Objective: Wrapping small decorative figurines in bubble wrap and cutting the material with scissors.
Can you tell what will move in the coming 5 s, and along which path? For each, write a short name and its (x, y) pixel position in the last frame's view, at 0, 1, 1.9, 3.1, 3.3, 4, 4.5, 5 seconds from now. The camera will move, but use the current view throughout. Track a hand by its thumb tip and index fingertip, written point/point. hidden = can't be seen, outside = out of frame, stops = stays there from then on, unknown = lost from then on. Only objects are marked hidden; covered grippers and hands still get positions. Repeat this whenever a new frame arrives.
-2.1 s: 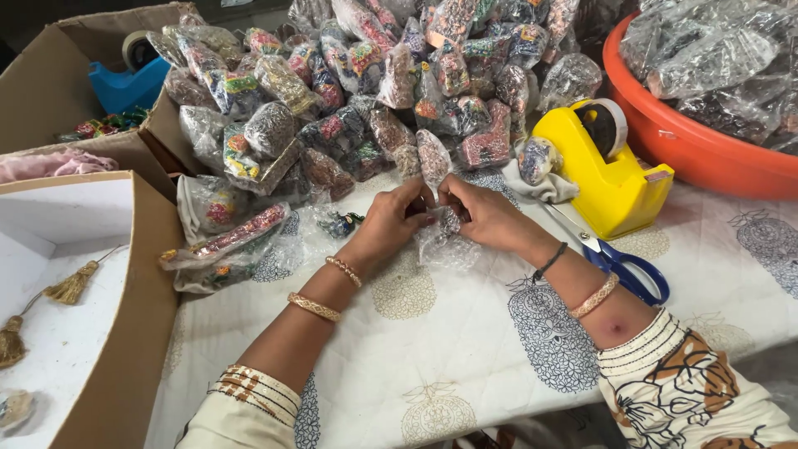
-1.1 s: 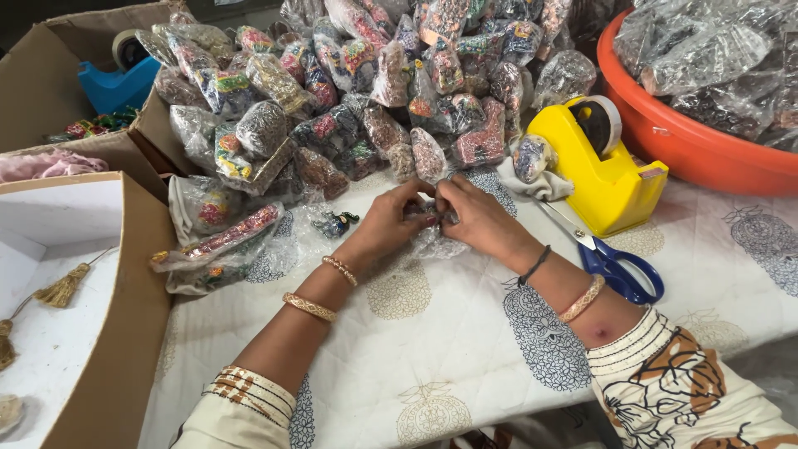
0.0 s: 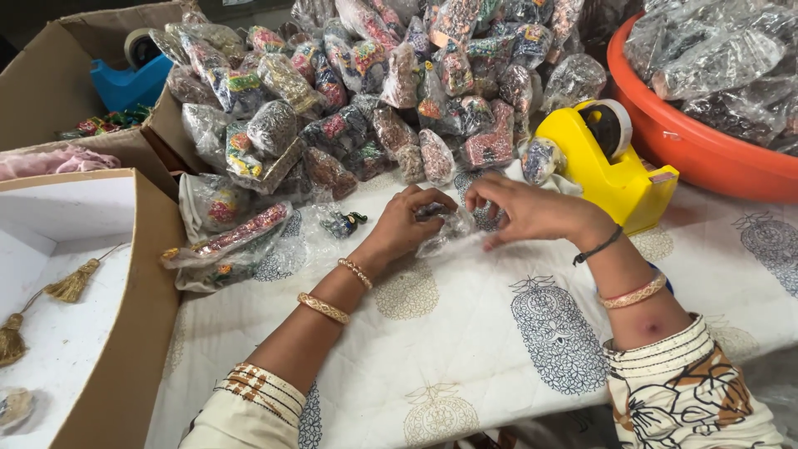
left hand: (443, 225)/(452, 209) (443, 225)/(448, 210) (442, 224)/(441, 190) (440, 227)/(440, 211) (444, 225)/(438, 211) (443, 223)/(437, 208) stops
right hand: (482, 250)/(469, 208) (469, 236)/(466, 227) (458, 216)/(445, 202) (448, 224)/(448, 208) (446, 223)/(448, 206) (454, 230)/(449, 215) (453, 221)/(444, 204) (447, 225)/(447, 204)

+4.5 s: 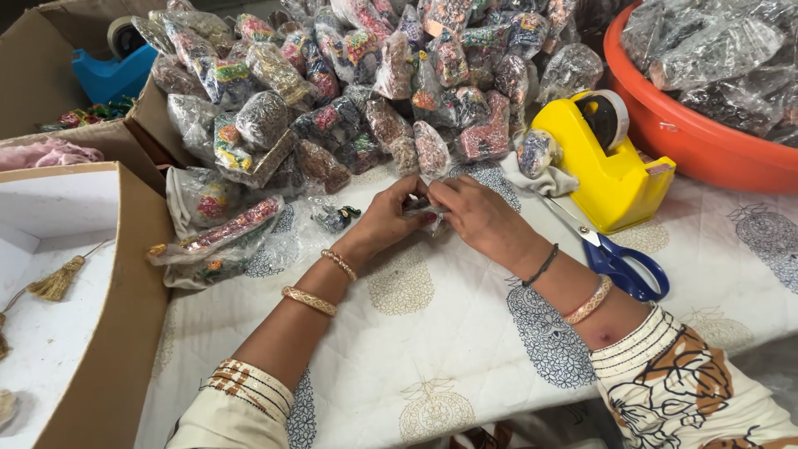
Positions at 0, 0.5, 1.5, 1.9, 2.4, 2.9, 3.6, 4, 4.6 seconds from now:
right hand: (447, 215)/(438, 198) (442, 220)/(441, 198) (444, 224)/(445, 186) (457, 204)/(453, 195) (454, 197)/(449, 188) (467, 216)/(465, 185) (447, 221)/(444, 195) stops

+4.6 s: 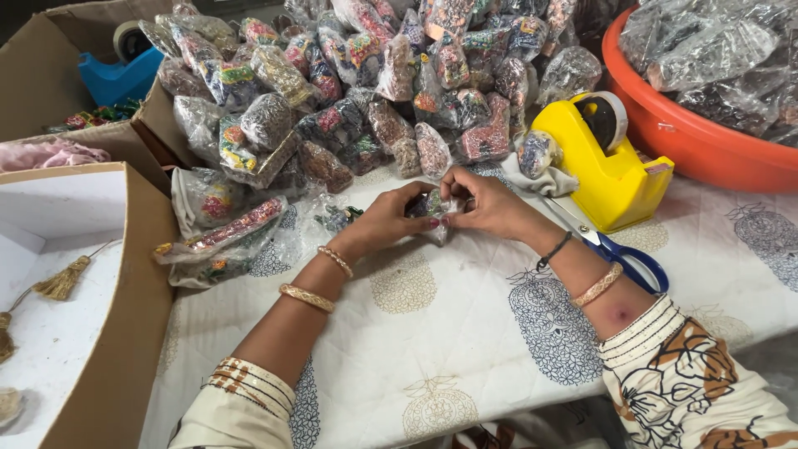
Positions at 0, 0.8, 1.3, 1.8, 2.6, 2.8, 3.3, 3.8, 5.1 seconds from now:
colorful figurine in bubble wrap: (435, 207) (437, 204) (428, 199) (440, 198) (441, 169) (441, 171) (437, 171) (387, 144) (404, 125)
clear bubble wrap piece: (312, 231) (312, 231) (312, 231) (312, 231) (312, 231) (312, 231) (312, 231) (312, 231) (315, 255)
left hand: (439, 227)/(435, 196) (441, 223)/(435, 192) (438, 218)/(431, 188) (440, 216)/(439, 187) (432, 194)/(429, 170) (431, 193)/(429, 167) (426, 191)/(424, 167) (377, 160)/(369, 145) (328, 239)/(329, 210)
right hand: (445, 223)/(446, 197) (448, 228)/(445, 184) (442, 217)/(440, 186) (455, 175)/(439, 179) (445, 191)/(452, 158) (445, 194)/(447, 164) (444, 195)/(447, 161) (476, 154)/(477, 153) (433, 285)/(440, 273)

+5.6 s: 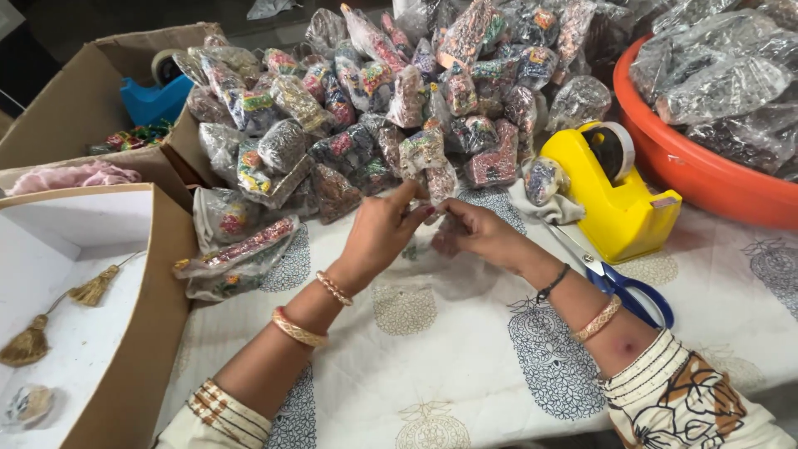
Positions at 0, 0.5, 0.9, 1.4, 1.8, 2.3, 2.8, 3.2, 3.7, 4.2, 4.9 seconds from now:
small dark green figurine: (408, 248) (389, 239) (395, 245) (400, 250) (404, 255) (394, 254) (409, 256) (392, 238) (397, 239) (393, 263) (373, 279)
clear bubble wrap piece: (426, 242) (440, 245) (464, 228) (462, 202) (446, 221) (463, 214) (452, 251) (444, 244) (446, 243) (454, 210) (441, 271)
left hand: (428, 209)/(423, 196) (397, 210)/(395, 198) (412, 237)/(402, 223) (463, 275)/(451, 228) (434, 230)/(430, 245) (424, 235)/(409, 250) (444, 237)/(430, 212) (409, 210)/(413, 213) (416, 209)/(420, 214) (429, 246)/(424, 255) (421, 276)/(384, 269)
right hand: (439, 238)/(427, 216) (453, 213)/(455, 218) (468, 201)/(474, 187) (470, 207)/(473, 175) (487, 196)/(448, 195) (488, 189)/(480, 175) (454, 214)/(461, 230) (455, 214)/(461, 227) (459, 209)/(467, 222) (473, 194)/(468, 186) (443, 244)/(425, 215)

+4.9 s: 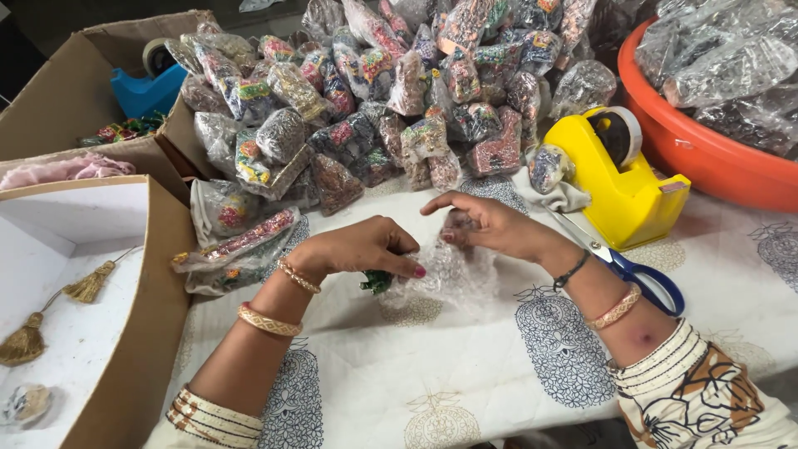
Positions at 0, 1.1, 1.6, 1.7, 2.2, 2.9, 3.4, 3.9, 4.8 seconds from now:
small dark green figurine: (377, 281) (406, 248) (413, 289) (401, 270) (400, 275) (396, 289) (397, 287) (403, 295) (404, 297)
clear bubble wrap piece: (444, 269) (477, 234) (471, 261) (464, 259) (462, 273) (451, 276) (452, 272) (466, 276) (458, 279)
left hand: (423, 274)/(385, 268) (428, 217)/(421, 233) (441, 279)/(438, 272) (435, 269)/(432, 267) (431, 256)/(434, 249) (428, 284)/(436, 246) (427, 283)/(437, 245) (441, 297)/(437, 245) (439, 302)/(441, 241)
right hand: (444, 241)/(425, 212) (508, 203)/(505, 186) (475, 275)/(477, 240) (471, 277)/(470, 238) (462, 248)/(456, 243) (472, 262)/(469, 250) (477, 268)/(477, 261) (472, 262)/(467, 254) (467, 270)/(462, 257)

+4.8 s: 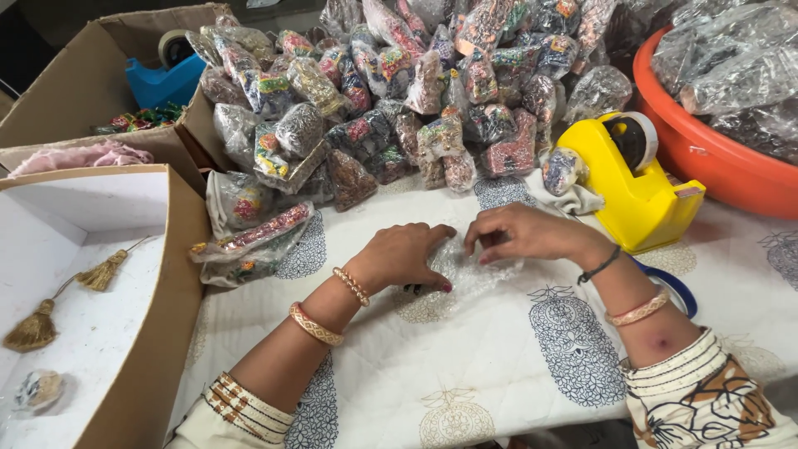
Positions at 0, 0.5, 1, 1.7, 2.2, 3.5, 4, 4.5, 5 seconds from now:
left hand: (449, 293)/(452, 233) (450, 293)/(451, 234) (449, 293)/(452, 233) (448, 293)/(451, 233) (449, 294)/(452, 232) (449, 294)/(452, 233) (449, 293)/(453, 232) (461, 275)/(452, 234) (452, 300)/(453, 232)
right hand: (479, 262)/(473, 250) (481, 241)/(490, 248) (486, 264)/(488, 252) (475, 265)/(473, 254) (482, 263)/(473, 255) (475, 281)/(480, 257) (471, 278)/(477, 253) (483, 262)/(473, 253) (483, 265)/(479, 263)

